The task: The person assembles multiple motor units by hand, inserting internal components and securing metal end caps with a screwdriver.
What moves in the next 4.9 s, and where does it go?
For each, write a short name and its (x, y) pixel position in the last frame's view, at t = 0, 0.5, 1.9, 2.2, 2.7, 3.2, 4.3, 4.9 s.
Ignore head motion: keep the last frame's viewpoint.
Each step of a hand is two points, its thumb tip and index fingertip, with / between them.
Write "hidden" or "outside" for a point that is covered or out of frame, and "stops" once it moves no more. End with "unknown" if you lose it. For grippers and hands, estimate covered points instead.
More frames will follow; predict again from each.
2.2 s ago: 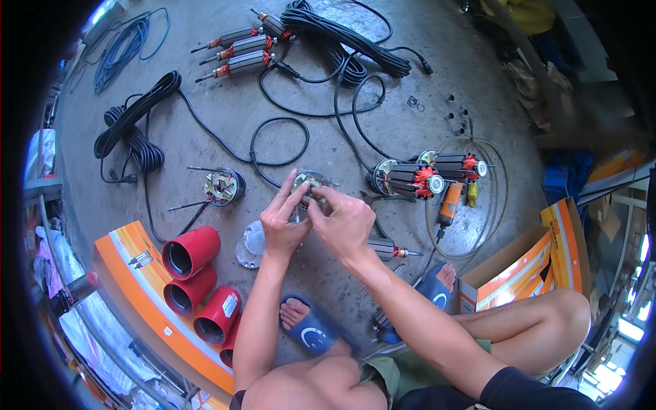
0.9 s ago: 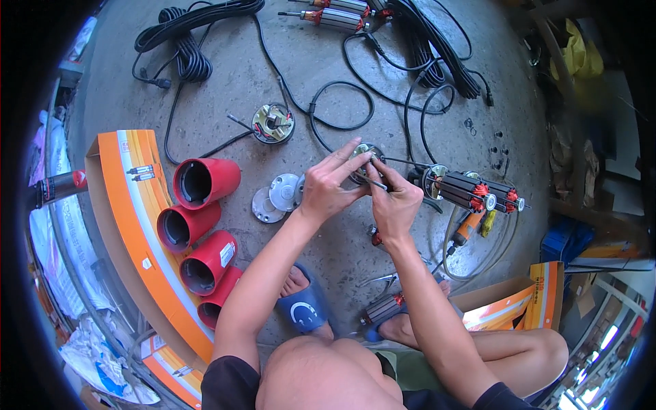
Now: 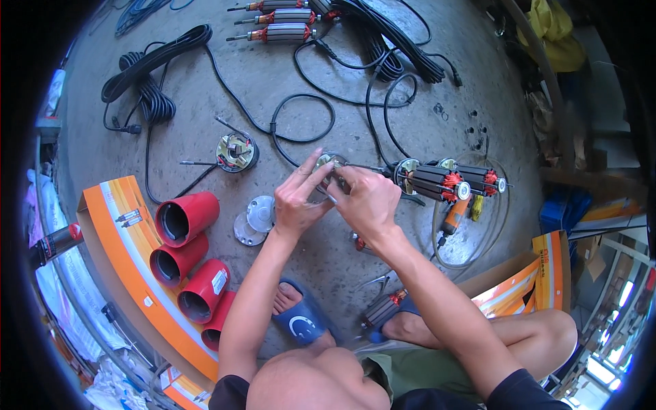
round motor end cap with long bolts and cord: (330, 169) (336, 170) (342, 169) (335, 169) (307, 181) (308, 178) (300, 175) (298, 177)
motor rotor with red windings: (360, 241) (360, 241) hidden (364, 241) (469, 271) (378, 143) (362, 183) (365, 182)
left hand: (333, 189)/(329, 162) (330, 201)/(328, 164) (334, 189)/(329, 164) (335, 187)/(330, 162) (336, 189)/(331, 167) (345, 185)/(340, 160) stops
right hand: (331, 180)/(338, 176) (345, 195)/(336, 177) (341, 225)/(346, 207) (365, 248)/(369, 234) (474, 310)/(474, 242) (382, 168)/(382, 108) (381, 204)/(348, 179) (384, 203)/(358, 175)

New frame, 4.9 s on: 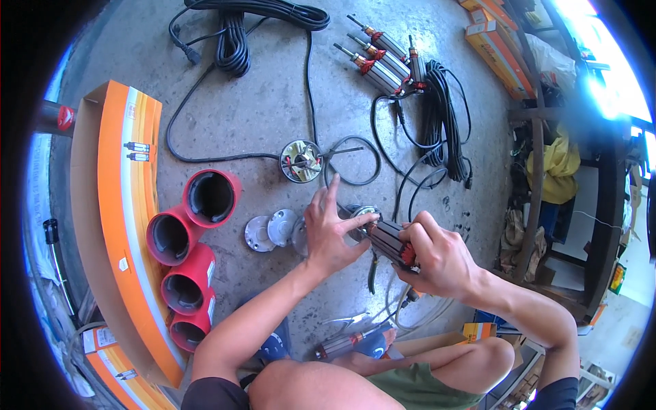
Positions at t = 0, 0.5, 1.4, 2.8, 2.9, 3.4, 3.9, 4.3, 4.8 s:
round motor end cap with long bolts and cord: (301, 161) (301, 161) (301, 161) (301, 161) (301, 161) (301, 161) (301, 161) (302, 188) (301, 188)
left hand: (368, 236)/(375, 216) (366, 245)/(371, 213) (357, 234)/(359, 208) (362, 240)/(360, 210) (362, 237)/(361, 207) (365, 249)/(366, 210) (314, 178)/(275, 138) (308, 193)/(290, 161) (311, 198)/(293, 173)
right hand: (410, 268)/(408, 242) (388, 274)/(394, 219) (340, 291)/(360, 256) (336, 284)/(351, 245) (337, 277)/(353, 244) (339, 279)/(350, 250) (361, 278)/(367, 264) (310, 197)/(321, 183) (305, 190)/(312, 186)

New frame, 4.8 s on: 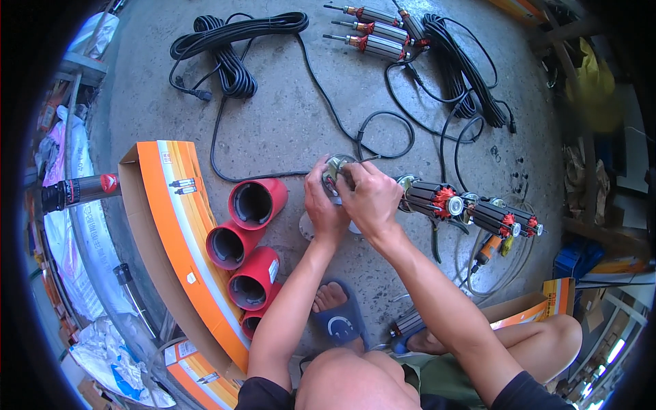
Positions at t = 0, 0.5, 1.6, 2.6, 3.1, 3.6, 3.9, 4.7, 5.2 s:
round motor end cap with long bolts and cord: (337, 175) (339, 175) (342, 175) (341, 174) (340, 172) (342, 176) (336, 172) (347, 177) (353, 176)
motor rotor with red windings: (407, 323) (407, 323) (407, 323) (407, 323) (407, 323) (407, 323) (407, 323) (431, 319) (411, 137)
left hand: (352, 182)/(326, 163) (347, 182)/(338, 164) (344, 182)/(335, 161) (344, 183)/(334, 162) (344, 184)/(339, 158) (340, 185)/(334, 159) (333, 184)/(331, 162) (352, 189)/(340, 164) (362, 190)/(351, 165)
right hand: (341, 175)/(347, 170) (341, 174)/(347, 170) (342, 181)/(349, 169) (339, 177)/(350, 177) (344, 178)/(348, 172) (355, 202)/(350, 175) (355, 239)/(348, 214) (437, 338)/(432, 305) (427, 168)/(423, 94)

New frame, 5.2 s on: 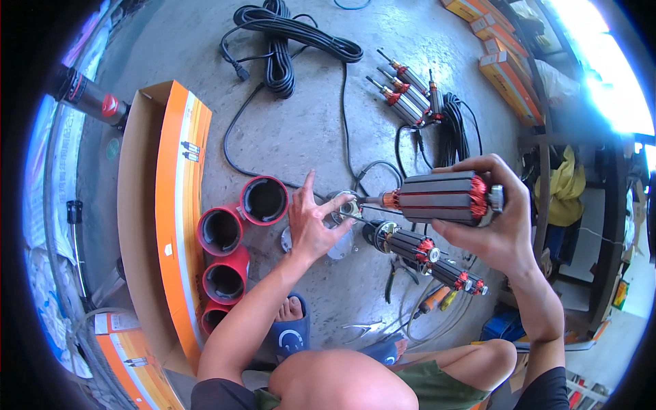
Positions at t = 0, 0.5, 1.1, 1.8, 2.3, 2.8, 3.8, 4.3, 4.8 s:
round motor end cap with long bolts and cord: (346, 207) (349, 210) (350, 208) (353, 206) (355, 211) (343, 223) (342, 206) stops
motor rotor with red windings: (441, 198) (384, 198) (372, 220) (367, 219) (345, 206) (350, 207) (358, 210) (354, 206) (351, 205)
left hand: (349, 222)/(348, 197) (352, 223)/(354, 198) (352, 222)/(356, 197) (352, 222)/(355, 197) (355, 228)/(342, 191) (354, 257)/(352, 247) (404, 184)/(386, 180) (388, 218)/(378, 204) (406, 215)/(400, 197)
right hand: (443, 221)/(459, 174) (387, 219)/(393, 176) (394, 236)/(370, 207) (387, 232)/(365, 207) (324, 245)/(322, 172) (302, 253)/(308, 214) (426, 346)/(421, 323) (526, 295)/(502, 282) (462, 343)/(461, 323)

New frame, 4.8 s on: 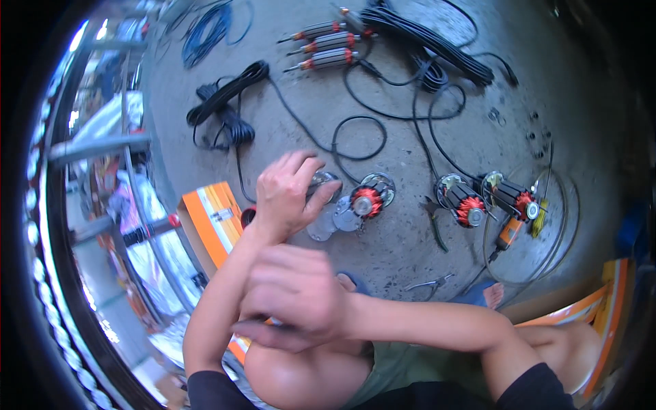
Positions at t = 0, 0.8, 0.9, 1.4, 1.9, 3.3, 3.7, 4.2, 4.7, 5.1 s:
red cylindrical motor housing: (270, 217) (271, 211) (268, 213) (184, 280) (261, 292) (270, 287) (258, 316) (216, 237) (239, 205) (234, 217)
yellow-handled screwdriver: (539, 217) (539, 217) (539, 217) (560, 239) (628, 235) (228, 284) (250, 197) (80, 256) (109, 225) (132, 206)
left hand: (328, 178)/(311, 168) (268, 212)/(246, 200) (266, 213)/(244, 201) (190, 291)/(154, 260) (308, 289)/(261, 251) (313, 281)/(268, 255) (328, 299)/(262, 260) (297, 227)/(217, 201) (314, 214)/(254, 175) (304, 227)/(240, 178)
right hand: (240, 320)/(262, 304) (519, 252)/(526, 246) (526, 230)/(537, 224) (557, 190)/(556, 190) unknown

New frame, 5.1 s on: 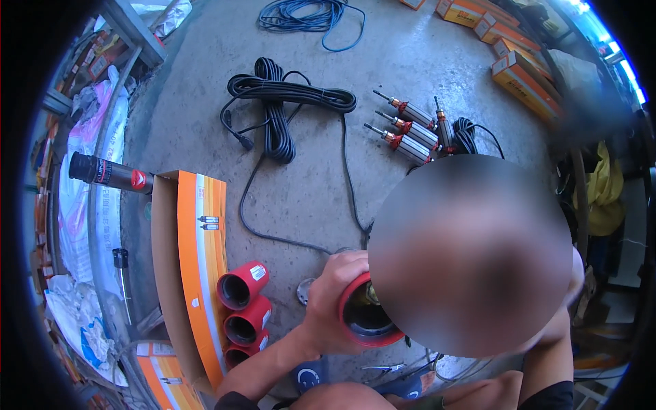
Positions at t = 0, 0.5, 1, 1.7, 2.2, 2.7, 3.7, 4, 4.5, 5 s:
red cylindrical motor housing: (370, 309) (361, 299) (369, 292) (359, 283) (351, 275) stops
red cylindrical motor housing: (242, 285) (242, 285) (242, 285) (242, 285) (242, 285) (246, 280) (322, 356) (365, 358) (414, 367) (435, 357)
yellow-handled screwdriver: (372, 293) (347, 299) (365, 299) (375, 294) (510, 256) (536, 264) (571, 305) (575, 324) (548, 372) hidden
left hand: (399, 326)/(377, 262) (392, 321)/(368, 258) (386, 311)/(372, 262) (376, 295)/(357, 256) (364, 283)/(345, 249) (251, 288)/(214, 257) (365, 359)/(315, 333) (356, 368)/(362, 315) (427, 389)/(435, 352) (468, 356)/(465, 317)
right hand: (499, 292)/(445, 256) (396, 344)/(411, 322) (426, 278)/(427, 189) (531, 104)/(476, 225) (650, 226)/(635, 251) (639, 241)/(625, 258) unknown

